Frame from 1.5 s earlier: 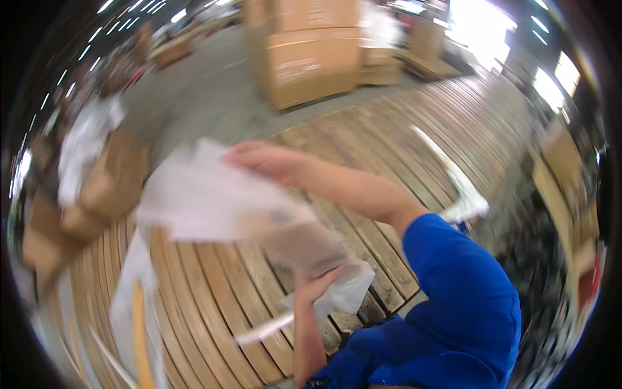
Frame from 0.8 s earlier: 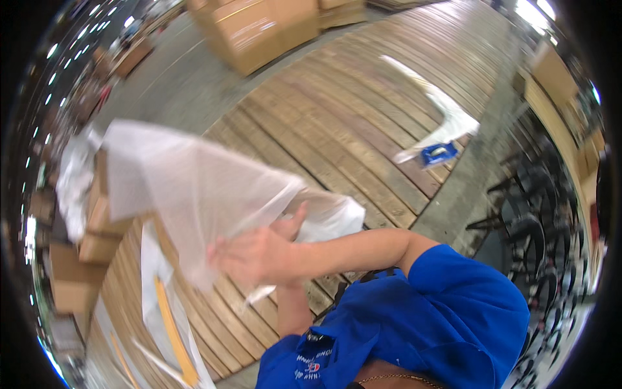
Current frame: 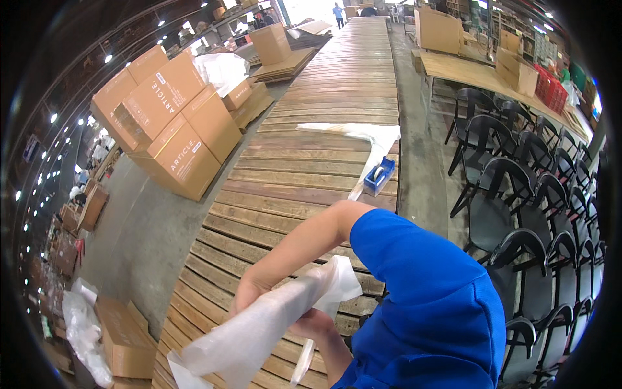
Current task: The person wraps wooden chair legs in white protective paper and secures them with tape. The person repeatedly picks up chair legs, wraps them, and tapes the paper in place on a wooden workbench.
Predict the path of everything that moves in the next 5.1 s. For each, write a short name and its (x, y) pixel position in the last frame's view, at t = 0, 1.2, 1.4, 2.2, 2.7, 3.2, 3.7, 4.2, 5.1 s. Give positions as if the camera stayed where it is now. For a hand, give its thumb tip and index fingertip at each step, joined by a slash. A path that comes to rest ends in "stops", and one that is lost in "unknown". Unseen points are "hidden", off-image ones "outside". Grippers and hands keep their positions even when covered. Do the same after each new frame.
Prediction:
wooden chair leg wrapped in white paper: (287, 303) (366, 225) (359, 211) (353, 220) (349, 225) (333, 226) (312, 217) (309, 223) (322, 247)
left hand: (275, 312)/(267, 301) (295, 201)/(261, 221) (290, 207)/(256, 234) (302, 235)/(264, 271) (300, 245)/(268, 275) (300, 239)/(273, 263) (317, 215)/(290, 223) (303, 215)/(275, 218) (351, 273)/(341, 271)
right hand: (239, 333)/(247, 339) (328, 247)/(321, 242) (382, 194)/(362, 185) (379, 198)/(390, 198) (389, 201)/(391, 206) (399, 214)/(403, 218) (324, 199)/(328, 206) (325, 222)/(331, 215) (336, 241)/(335, 237)

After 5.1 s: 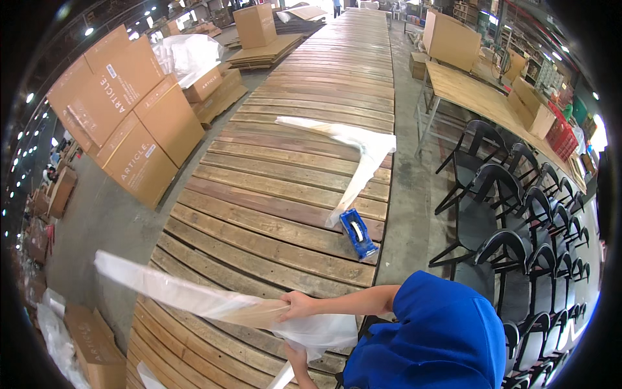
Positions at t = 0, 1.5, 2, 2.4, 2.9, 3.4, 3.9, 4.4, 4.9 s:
wooden chair leg wrapped in white paper: (267, 313) (302, 314) (310, 313) (303, 303) (311, 301) (296, 313) (303, 312) (311, 307) (299, 299)
left hand: (302, 339)/(291, 334) (326, 328)/(319, 330) (313, 337)/(308, 338) (319, 335)/(309, 333) (333, 332)/(317, 331) (346, 326)/(336, 322) (347, 326)/(339, 321) (296, 368)/(302, 383) (284, 366)/(284, 381)
right hand: (282, 320)/(282, 310) (329, 327)/(326, 325) (364, 244)/(368, 241) (364, 240)/(366, 246) (383, 257)/(389, 257) (313, 326)/(319, 319) (328, 316)/(335, 298) (298, 297)/(309, 272) (301, 301)/(312, 279)

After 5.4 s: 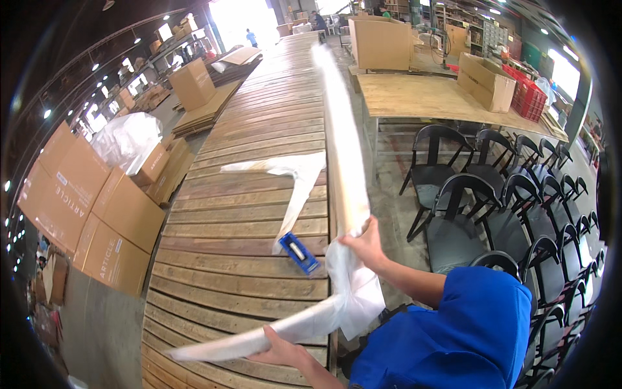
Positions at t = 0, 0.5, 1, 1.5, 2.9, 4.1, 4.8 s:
wooden chair leg wrapped in white paper: (352, 248) (403, 150) (341, 124) (298, 148) (288, 176) stops
blue tape dispenser: (298, 253) (298, 253) (298, 253) (298, 253) (301, 266) outside outside
left hand: (263, 332)/(243, 345) (311, 220)/(289, 224) (315, 196)/(309, 200) (307, 196)/(306, 197) (412, 323)/(411, 327) unknown
right hand: (340, 240)/(360, 219) (408, 146)/(423, 131) (338, 115)/(348, 97) (286, 151)/(287, 142) (309, 251)/(289, 252) outside outside

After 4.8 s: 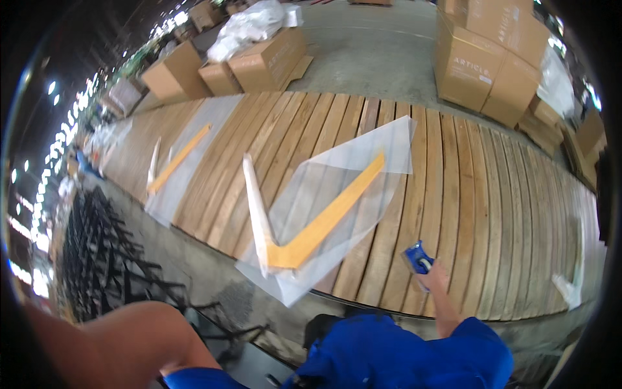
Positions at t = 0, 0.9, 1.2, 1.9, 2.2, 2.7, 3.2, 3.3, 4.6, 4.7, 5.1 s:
V-shaped wooden chair leg with one wrapped arm: (313, 231) (313, 231) (327, 221) (333, 219) (324, 228) (315, 238) (300, 240) (294, 225) (310, 189) stops
white protective paper sheet: (330, 209) (330, 209) (348, 182) (340, 167) (333, 171) (317, 188) (317, 188) (317, 188) (318, 198) (314, 199) (314, 181)
right hand: (419, 274)/(435, 260) (349, 222)/(364, 214) (338, 195)/(362, 201) (343, 200)/(364, 202) (344, 203)/(365, 205) (301, 239)/(329, 244) (295, 239)/(323, 245) (290, 231)/(318, 234) (286, 284)/(293, 268) (290, 287)/(296, 278) (302, 236)/(307, 228)

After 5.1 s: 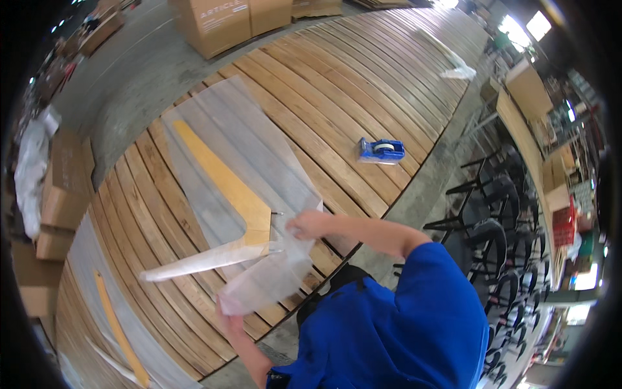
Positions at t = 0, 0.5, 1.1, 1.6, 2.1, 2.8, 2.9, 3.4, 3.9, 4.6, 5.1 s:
V-shaped wooden chair leg with one wrapped arm: (248, 206) (248, 206) (248, 206) (226, 193) (238, 208) (226, 192) (221, 184) (196, 175) (159, 230) (161, 279) (162, 257)
white protective paper sheet: (248, 190) (233, 170) (242, 168) (215, 168) (206, 194) (199, 189) (195, 186) (186, 172) (139, 193) (100, 251) (117, 204)
left hand: (217, 294)/(223, 289) (240, 251)/(229, 247) (264, 211)/(260, 198) (258, 203)/(256, 194) (236, 250)/(222, 244) (249, 207)/(224, 199) (249, 206)/(225, 199) (225, 215)/(217, 201) (192, 253)/(192, 235) (211, 294)/(200, 271) (190, 272)/(177, 252)
right hand: (298, 236)/(290, 228) (270, 181)/(272, 179) (307, 215)/(309, 217) (274, 238)/(268, 230) (288, 257)/(280, 254) (214, 189)/(223, 170) (207, 182)/(219, 161) (196, 193)/(205, 166) (189, 197)/(189, 197) (44, 194)/(49, 201) (66, 312)/(70, 285)

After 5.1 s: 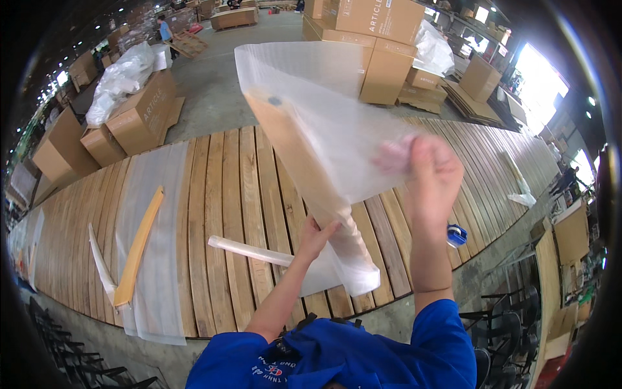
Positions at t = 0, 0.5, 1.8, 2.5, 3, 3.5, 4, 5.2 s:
V-shaped wooden chair leg with one wrapped arm: (326, 199) (328, 217) (294, 219) (303, 269) (308, 274) (319, 269) (318, 273) (319, 211)
white protective paper sheet: (326, 146) (293, 151) (256, 183) (303, 267) (310, 269) (321, 261) (316, 269) (291, 178)
left hand: (337, 222)/(329, 206) (307, 193)/(307, 178) (288, 222)/(256, 179) (200, 230)/(187, 205) (219, 237)/(208, 212) (259, 219)/(216, 189) (239, 250)/(200, 218) (309, 193)/(280, 166)
right hand: (407, 143)/(398, 140) (237, 192)/(237, 186) (284, 217)/(287, 203) (394, 239)/(395, 231) (440, 227)/(437, 229) (431, 217)/(430, 217) (410, 223)/(405, 226) (339, 222)/(349, 215)

